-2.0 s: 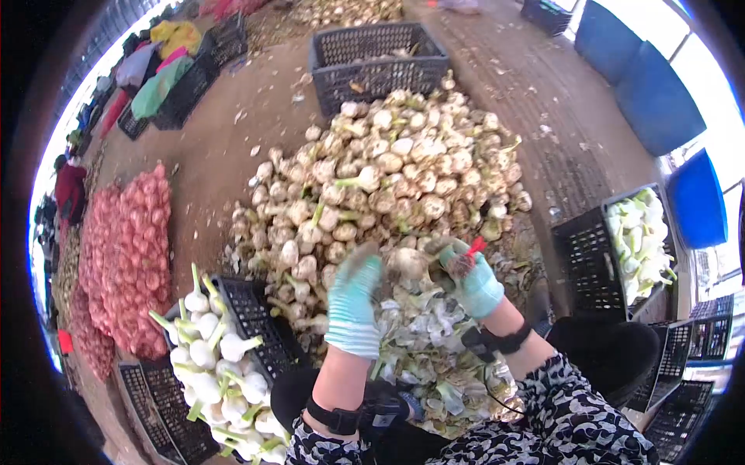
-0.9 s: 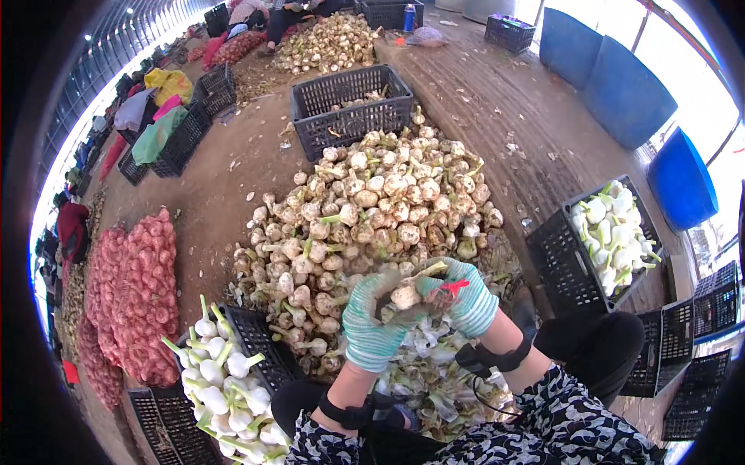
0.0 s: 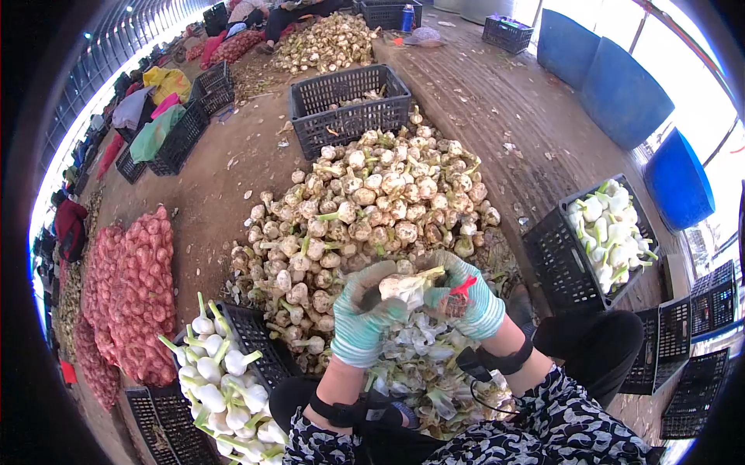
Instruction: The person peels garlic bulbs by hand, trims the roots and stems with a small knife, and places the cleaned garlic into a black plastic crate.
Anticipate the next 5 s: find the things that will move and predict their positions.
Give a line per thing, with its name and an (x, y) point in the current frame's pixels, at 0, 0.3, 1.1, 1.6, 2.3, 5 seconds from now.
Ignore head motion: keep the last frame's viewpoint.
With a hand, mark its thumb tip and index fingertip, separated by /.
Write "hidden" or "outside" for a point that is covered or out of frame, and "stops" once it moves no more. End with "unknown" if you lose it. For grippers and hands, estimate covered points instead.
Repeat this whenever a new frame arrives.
small garlic bulb with stem: (403, 289) (413, 299) (370, 89) hidden hidden hidden
large garlic bulb with green stem: hidden hidden hidden (356, 274) (388, 287) (410, 301)
left hand: (405, 303)/(389, 270) (375, 293)/(406, 273) (290, 274)/(285, 268) (297, 270)/(295, 263) (396, 305)/(371, 267) (420, 321)/(403, 275)
right hand: (422, 297)/(418, 266) (440, 272)/(414, 274) (388, 181)/(389, 176) (372, 255)/(366, 254) (419, 250)/(404, 251) (445, 261)/(433, 256)

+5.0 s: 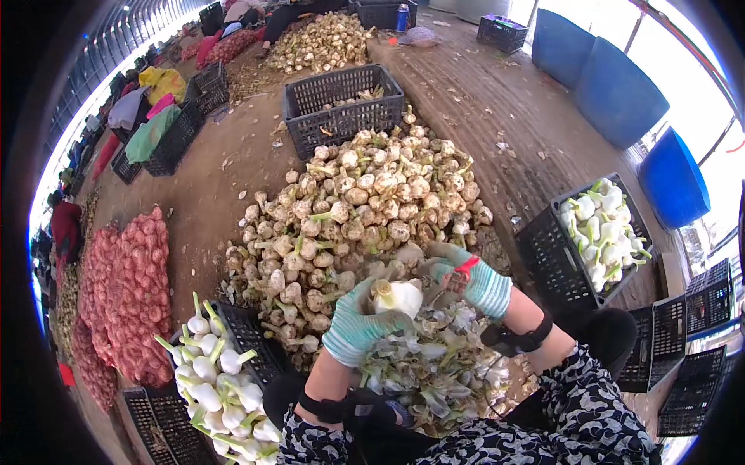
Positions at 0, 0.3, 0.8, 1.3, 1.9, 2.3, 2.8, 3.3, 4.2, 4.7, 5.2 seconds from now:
large garlic bulb with green stem: (399, 299) (379, 288) (385, 282) (386, 288) (389, 303) (387, 304) (384, 301) (390, 302) (365, 306) (420, 325) (454, 363)
left hand: (410, 319)/(392, 273) (386, 295)/(375, 260) (374, 278)/(371, 260) (363, 273)/(383, 264) (362, 268)/(385, 276) (368, 273)/(383, 282) (368, 272)/(378, 277) (361, 281)/(374, 278) (339, 279)/(353, 281) (416, 295)/(424, 301) (457, 325)/(462, 336)
right hand: (435, 260)/(423, 255) (429, 260)/(417, 265) (393, 299)/(403, 274) (397, 287)/(404, 275) (430, 269)/(428, 266) (404, 310)/(405, 299) (405, 296)/(402, 295) (401, 297)/(393, 301) (434, 331)/(430, 318) (685, 319)/(688, 304) (593, 367)/(595, 365)

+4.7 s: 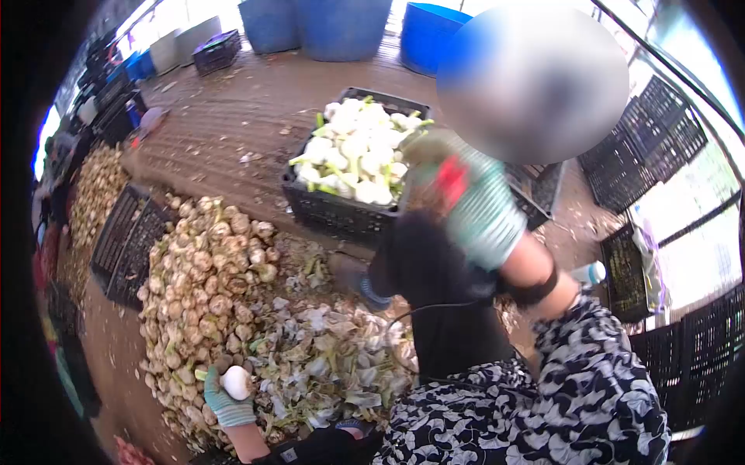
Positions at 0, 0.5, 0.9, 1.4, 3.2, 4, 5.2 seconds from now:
large garlic bulb with green stem: (236, 381) (280, 389) (286, 384) (280, 369) (239, 413) (263, 415) (237, 387)
cleaver with wooden handle: hidden (440, 244) (406, 284) (295, 405) (206, 345) (278, 451) (463, 210)
left hand: (211, 366)/(222, 364) (247, 365)/(268, 364) (270, 364)/(277, 359) (300, 378)/(296, 365) (272, 418)/(228, 392) (257, 424)/(252, 398) (229, 394)/(232, 376)
right hand: (426, 174)/(411, 155) (465, 252)/(468, 247) (456, 225)/(452, 231) (351, 390)/(335, 371) (249, 373)/(247, 373) (311, 408)/(291, 398) (458, 230)/(454, 234)

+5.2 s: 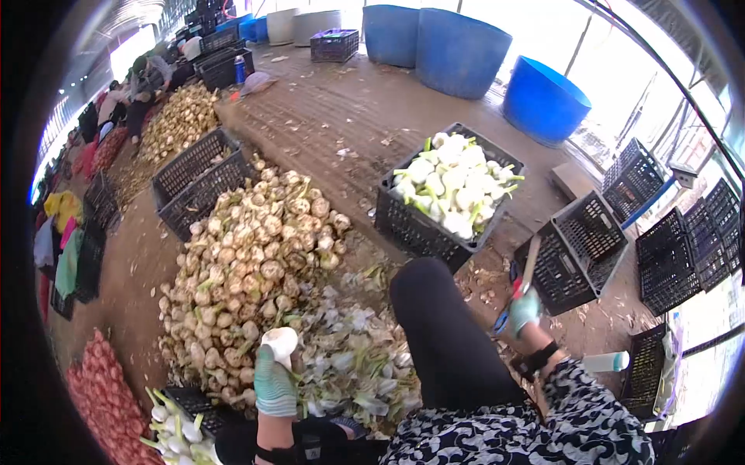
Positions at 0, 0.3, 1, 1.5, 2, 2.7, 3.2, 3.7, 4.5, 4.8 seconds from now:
large garlic bulb with green stem: (279, 343) (297, 336) (242, 340) outside outside hidden hidden hidden hidden hidden
cleaver with wooden handle: (530, 265) (506, 296) hidden hidden hidden hidden hidden hidden (492, 248) (492, 248)
left hand: (270, 346)/(277, 332) (305, 347)/(297, 328) (247, 362)/(241, 347) outside outside outside (166, 425)/(146, 392) (278, 297)/(279, 291) (309, 267)/(310, 269) (312, 268)/(313, 270)
right hand: (519, 281)/(515, 284) (508, 273)/(517, 261) (304, 333)/(288, 312) (274, 328)/(277, 337) (304, 301)/(299, 303) (535, 177)/(525, 173) (501, 167)/(492, 162) (434, 186)/(441, 155) (482, 152)/(486, 141) (478, 148)/(482, 134)

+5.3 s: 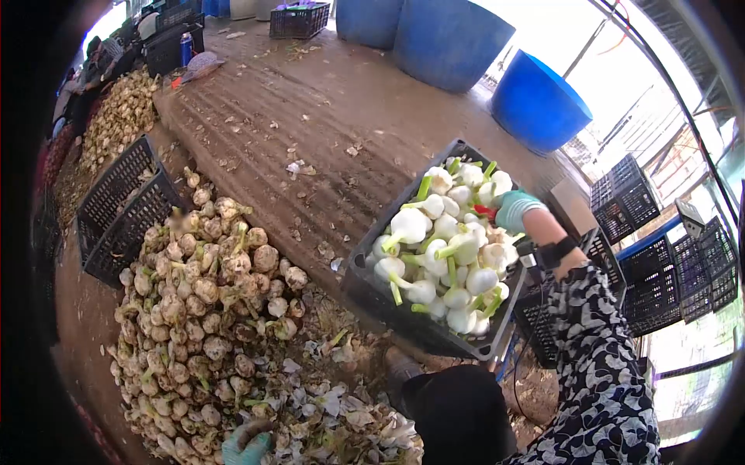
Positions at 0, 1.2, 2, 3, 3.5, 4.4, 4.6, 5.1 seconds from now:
garlic bulb with long green stem: (285, 329) (285, 329) (258, 360) hidden hidden hidden hidden outside
left hand: (265, 436)/(266, 425) (249, 431)/(247, 418) (214, 464)/(209, 448) unknown
right hand: (493, 220)/(497, 215) (499, 189)/(491, 157) (271, 332)/(270, 333) unknown

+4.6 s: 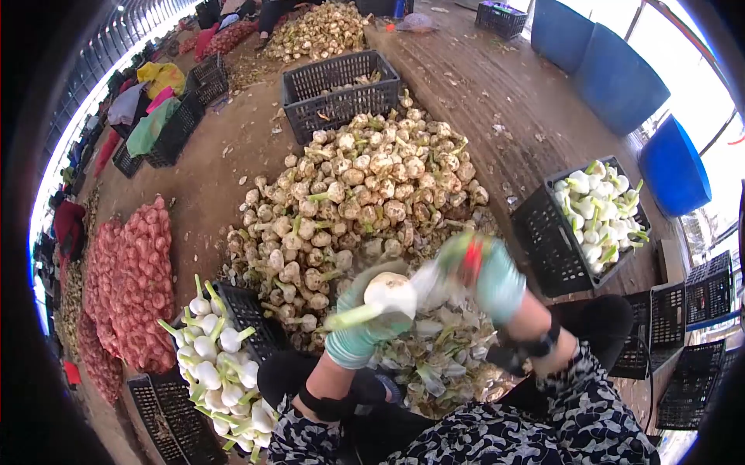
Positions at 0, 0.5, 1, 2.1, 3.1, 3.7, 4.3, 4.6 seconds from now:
garlic bulb with long green stem: (389, 298) (411, 293) (414, 292) (377, 294) hidden hidden hidden hidden
garlic bulb with dry stem: hidden hidden hidden hidden hidden (438, 218) (410, 243) (406, 253)
left hand: (408, 315)/(397, 270) (424, 314)/(403, 259) (423, 312)/(400, 256) (350, 262)/(368, 257) (138, 329)/(138, 331) (172, 308)/(169, 302) (359, 227)/(388, 246) (419, 266)/(395, 226)
right hand: (450, 276)/(440, 273) (439, 274)/(436, 264) (440, 272)/(431, 265) (410, 293)/(400, 270) (470, 242)/(464, 236) (469, 231)/(467, 218) (432, 237)/(406, 228) (463, 243)/(438, 235)

